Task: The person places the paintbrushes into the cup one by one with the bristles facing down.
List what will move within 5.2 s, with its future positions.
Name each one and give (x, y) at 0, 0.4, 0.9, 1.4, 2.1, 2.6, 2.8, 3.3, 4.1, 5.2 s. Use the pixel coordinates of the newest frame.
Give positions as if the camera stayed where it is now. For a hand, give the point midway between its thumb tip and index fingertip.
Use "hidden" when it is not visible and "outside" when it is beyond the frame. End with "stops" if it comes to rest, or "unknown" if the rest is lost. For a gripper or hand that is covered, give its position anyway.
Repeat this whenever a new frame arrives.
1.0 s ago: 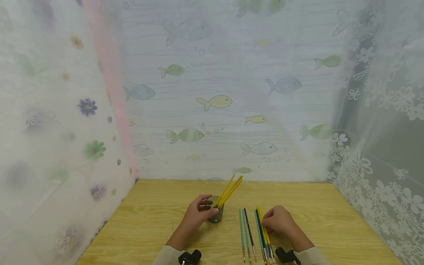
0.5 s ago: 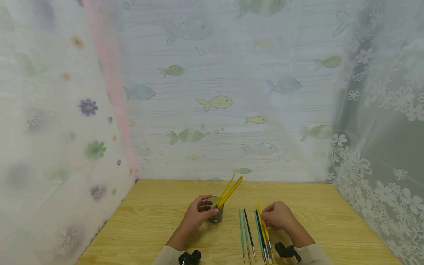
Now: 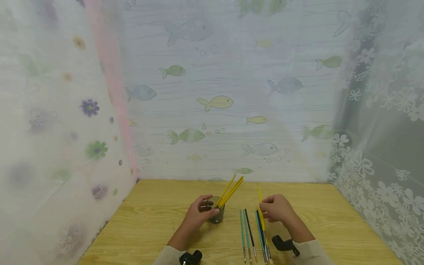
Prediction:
yellow paintbrush: (262, 216) (258, 204) (256, 190) (252, 185) (237, 189) (231, 194) (229, 196) stops
right hand: (259, 205) (256, 196) (256, 184) (252, 182) (238, 186) (231, 193) (229, 194) (226, 199) (234, 198) (264, 211)

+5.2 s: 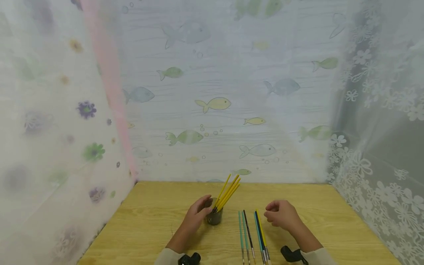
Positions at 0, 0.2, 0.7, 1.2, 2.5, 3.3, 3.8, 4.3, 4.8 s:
yellow paintbrush: (262, 236) (262, 236) (262, 236) (262, 236) (263, 235) (262, 234) (260, 226) (259, 211) (256, 199)
right hand: (263, 212) (266, 216) (264, 222) (259, 227) (258, 227) (257, 227) (256, 219) (254, 203) (254, 193)

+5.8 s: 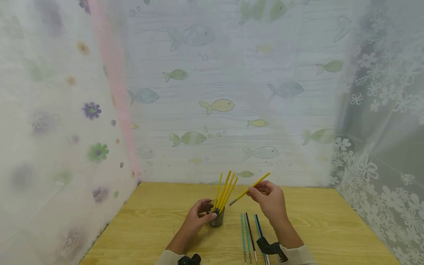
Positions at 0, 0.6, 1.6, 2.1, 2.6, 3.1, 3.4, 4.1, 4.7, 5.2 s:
yellow paintbrush: (250, 189) (236, 199) (231, 204) (230, 206) (231, 205) stops
right hand: (249, 188) (237, 195) (229, 204) (228, 205) (230, 203) (235, 205) (242, 206) (257, 212) (261, 223) (258, 230)

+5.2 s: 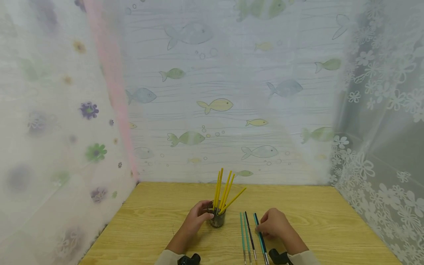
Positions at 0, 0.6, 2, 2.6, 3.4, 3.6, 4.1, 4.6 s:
dark blue paintbrush: (262, 239) (262, 239) (264, 239) (265, 239) (271, 239) (273, 236) (278, 229) (276, 221)
right hand: (256, 229) (257, 229) (258, 228) (259, 229) (265, 225) (266, 222) (271, 213) (273, 205)

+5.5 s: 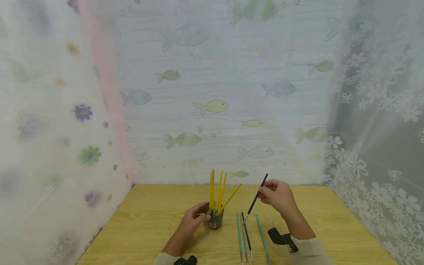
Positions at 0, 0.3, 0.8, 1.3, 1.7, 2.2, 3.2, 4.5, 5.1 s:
dark blue paintbrush: (255, 199) (249, 193) (240, 190) (231, 198) (228, 203) stops
right hand: (258, 188) (253, 183) (244, 182) (235, 191) (230, 197) (229, 200) (250, 212) (262, 224) (259, 232)

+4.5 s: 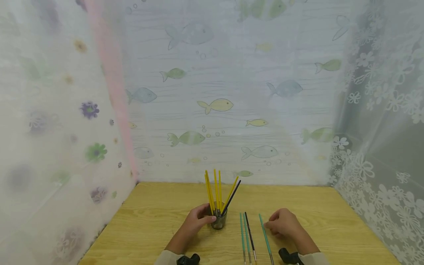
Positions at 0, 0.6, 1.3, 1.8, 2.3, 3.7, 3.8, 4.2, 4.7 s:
teal paintbrush: (266, 239) (266, 240) (265, 239) (265, 234) (262, 222) (250, 195) (248, 195) (242, 197) (243, 194)
right hand: (265, 224) (262, 232) (260, 232) (260, 224) (260, 209) (250, 191) (249, 191) (242, 193) (243, 191)

